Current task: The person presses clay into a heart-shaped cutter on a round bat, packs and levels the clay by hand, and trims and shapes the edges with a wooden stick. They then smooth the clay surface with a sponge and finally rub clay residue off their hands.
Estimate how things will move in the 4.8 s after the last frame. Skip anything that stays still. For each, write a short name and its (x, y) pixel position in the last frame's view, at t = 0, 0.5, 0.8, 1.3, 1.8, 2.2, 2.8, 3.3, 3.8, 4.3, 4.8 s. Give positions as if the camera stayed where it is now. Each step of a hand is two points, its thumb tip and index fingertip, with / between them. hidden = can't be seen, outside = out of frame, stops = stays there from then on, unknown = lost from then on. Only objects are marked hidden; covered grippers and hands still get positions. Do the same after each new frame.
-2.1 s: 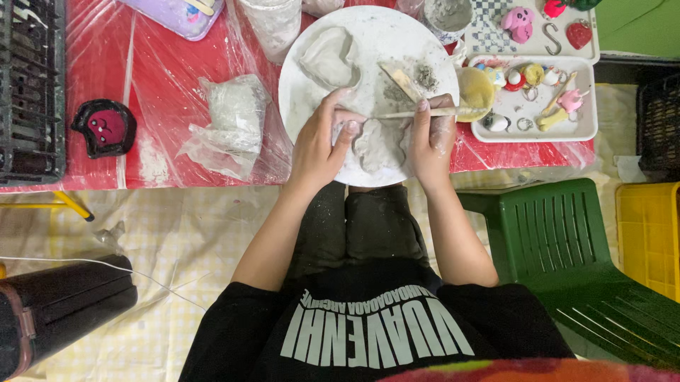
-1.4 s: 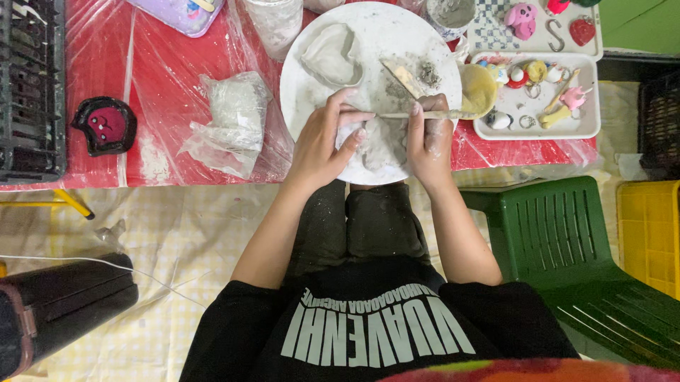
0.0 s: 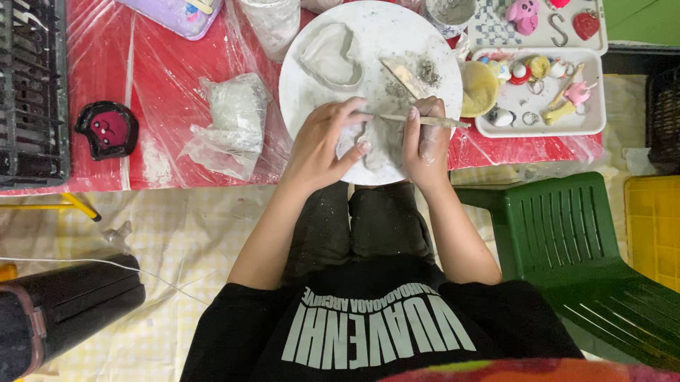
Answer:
clay-covered wooden sculpting stick: (423, 120) (424, 123) (445, 111) (432, 117) (442, 109) (442, 136) (442, 149) (455, 150) (445, 152) (446, 151) (450, 140)
left hand: (371, 142)/(360, 94) (372, 147)/(354, 88) (373, 147)/(359, 96) (372, 146)/(368, 97) (387, 143)/(383, 101) (391, 149)/(390, 102) (392, 150)/(392, 100) (399, 183)/(411, 120) (395, 185)/(408, 122) (398, 190)/(409, 123) (396, 181)/(399, 113)
right hand: (412, 110)/(412, 119) (412, 113)/(412, 119) (442, 102)/(436, 108) (427, 107)/(424, 119) (443, 97)/(437, 102) (443, 124)/(439, 128) (443, 139)/(439, 141) (457, 137)/(451, 143) (441, 139)/(439, 146) (443, 140)/(441, 145) (440, 133)/(438, 134)

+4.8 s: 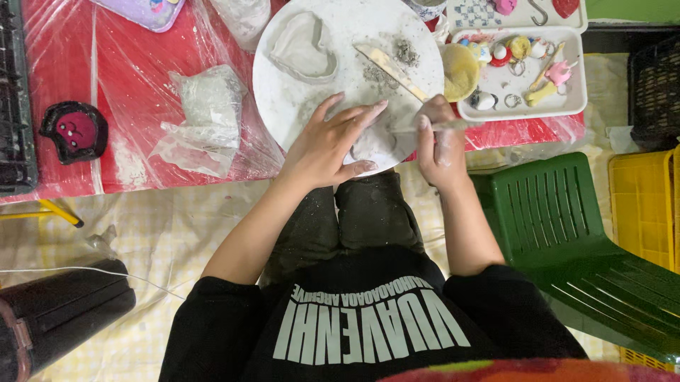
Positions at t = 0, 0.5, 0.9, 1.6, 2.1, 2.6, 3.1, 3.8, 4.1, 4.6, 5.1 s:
clay-covered wooden sculpting stick: (433, 126) (433, 107) (427, 129) (428, 134) (437, 128) (448, 139) (440, 136) (439, 138) (441, 142) stops
left hand: (381, 171)/(380, 101) (380, 169)/(383, 101) (382, 175)/(385, 102) (378, 169)/(372, 98) (381, 163)/(379, 93) (378, 142)/(380, 88) (385, 130)/(384, 121) (374, 128)/(375, 120) (361, 122)/(380, 93) (371, 143)/(394, 109) (372, 153)/(385, 107)
right hand: (423, 119)/(421, 120) (420, 103)/(423, 105) (413, 119)/(416, 123) (421, 120)/(422, 124) (433, 119)/(430, 119) (449, 127)/(447, 137) (445, 127)/(438, 136) (445, 133)/(442, 133) (442, 133)/(438, 141) stops

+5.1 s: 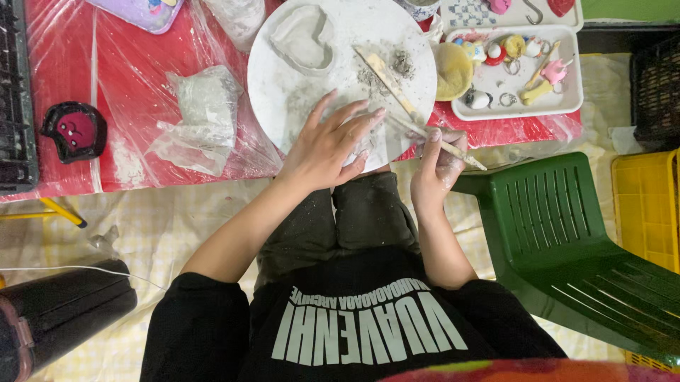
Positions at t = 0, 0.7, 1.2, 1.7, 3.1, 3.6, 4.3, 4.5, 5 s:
clay-covered wooden sculpting stick: (439, 142) (404, 165) (423, 153) (414, 178) (405, 178) (423, 167) (415, 177) (432, 162) (425, 174)
left hand: (368, 152)/(379, 106) (360, 144)/(370, 95) (360, 143)/(375, 102) (360, 151)/(383, 116) (371, 164)/(372, 95) (374, 165)/(380, 112) (369, 161)/(376, 109) (371, 166)/(378, 111) (371, 167)/(381, 116)
right hand: (434, 134)/(433, 142) (395, 151)/(390, 145) (412, 140)/(413, 146) (407, 161)/(409, 162) (396, 162)/(398, 161) (412, 152)/(414, 155) (410, 164)/(415, 170) (426, 150)/(424, 150) (417, 160)/(418, 170)

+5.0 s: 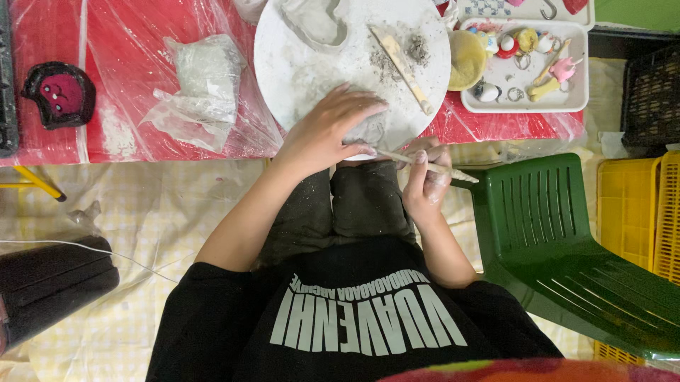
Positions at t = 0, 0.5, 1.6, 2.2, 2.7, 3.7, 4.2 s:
clay-covered wooden sculpting stick: (427, 166) (428, 157) (448, 138) (429, 100) (435, 130) (417, 167) (457, 144)
left hand: (372, 156)/(387, 103) (375, 154)/(381, 140) (378, 146)/(386, 97) (367, 142)/(375, 100) (368, 150)/(374, 102) (350, 131)/(369, 109) (366, 156)/(373, 112)
right hand: (420, 151)/(420, 161) (429, 143)/(424, 155) (440, 124)/(439, 131) (420, 96)/(424, 103) (425, 116)/(425, 120) (404, 150)/(409, 157) (453, 132)/(456, 141)

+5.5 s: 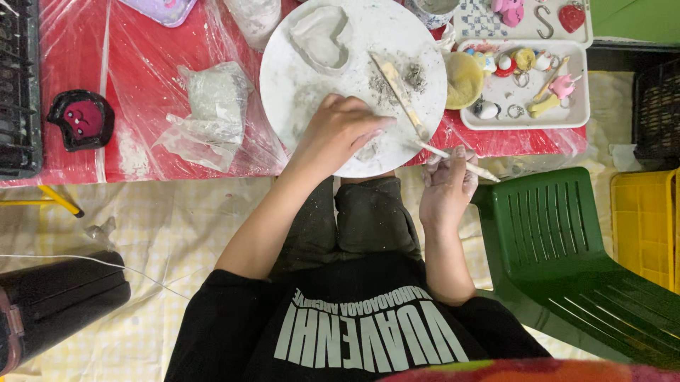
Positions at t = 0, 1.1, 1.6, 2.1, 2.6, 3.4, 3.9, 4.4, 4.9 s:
clay-covered wooden sculpting stick: (459, 162) (449, 150) (442, 158) (425, 172) (411, 170) (432, 173) (424, 170) (425, 175) (409, 196)
left hand: (376, 135)/(390, 122) (370, 172)/(383, 129) (372, 177)/(379, 129) (373, 174)/(377, 127) (371, 164)/(365, 116) (379, 186)/(386, 132) (378, 178)/(382, 128) (376, 164)/(377, 116) (371, 185)/(383, 112)
right hand: (461, 151)/(453, 158) (445, 139)/(446, 148) (436, 144)/(439, 151) (419, 156)/(423, 163) (403, 163)/(408, 165) (419, 153)/(424, 157) (413, 150)/(414, 156) (414, 159)/(416, 166) (404, 179)/(409, 189)

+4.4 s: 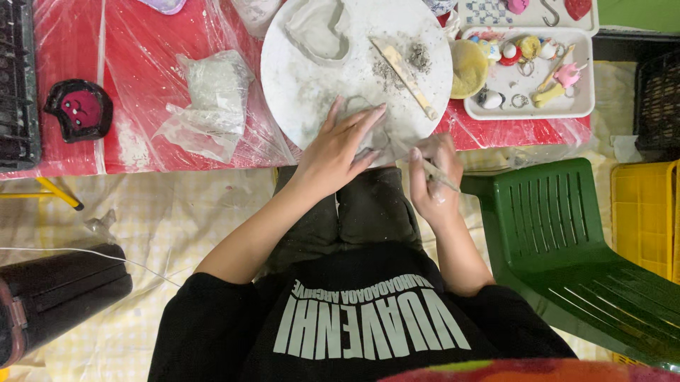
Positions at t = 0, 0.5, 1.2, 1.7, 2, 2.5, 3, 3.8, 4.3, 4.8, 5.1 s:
clay-covered wooden sculpting stick: (427, 166) (412, 187) (453, 164) (412, 168) (405, 135) (407, 121) (406, 131) (405, 117) (412, 126) (398, 109) (393, 108)
flower-shaped grey clay piece: (363, 123) (367, 126) (372, 122) (392, 116) (385, 115) (382, 115) (386, 113) (383, 115) (384, 113) (368, 111) (364, 113)
left hand: (378, 156)/(379, 106) (373, 176)/(386, 102) (358, 151)/(345, 103) (365, 153)/(365, 110) (366, 153)/(349, 101) (369, 153)/(353, 103) (369, 154)/(353, 103) (367, 151)/(352, 105) (367, 151)/(353, 106) (368, 143)/(345, 92) (366, 136)/(354, 102)
right hand: (416, 150)/(419, 157) (406, 171)/(412, 180) (447, 150)/(451, 158) (402, 153)/(406, 159) (387, 134)/(394, 134) (390, 127)/(399, 125) (389, 135)/(396, 131) (387, 129)/(394, 122) (393, 134)/(402, 131) (383, 120)/(390, 116) (377, 120)/(383, 113)

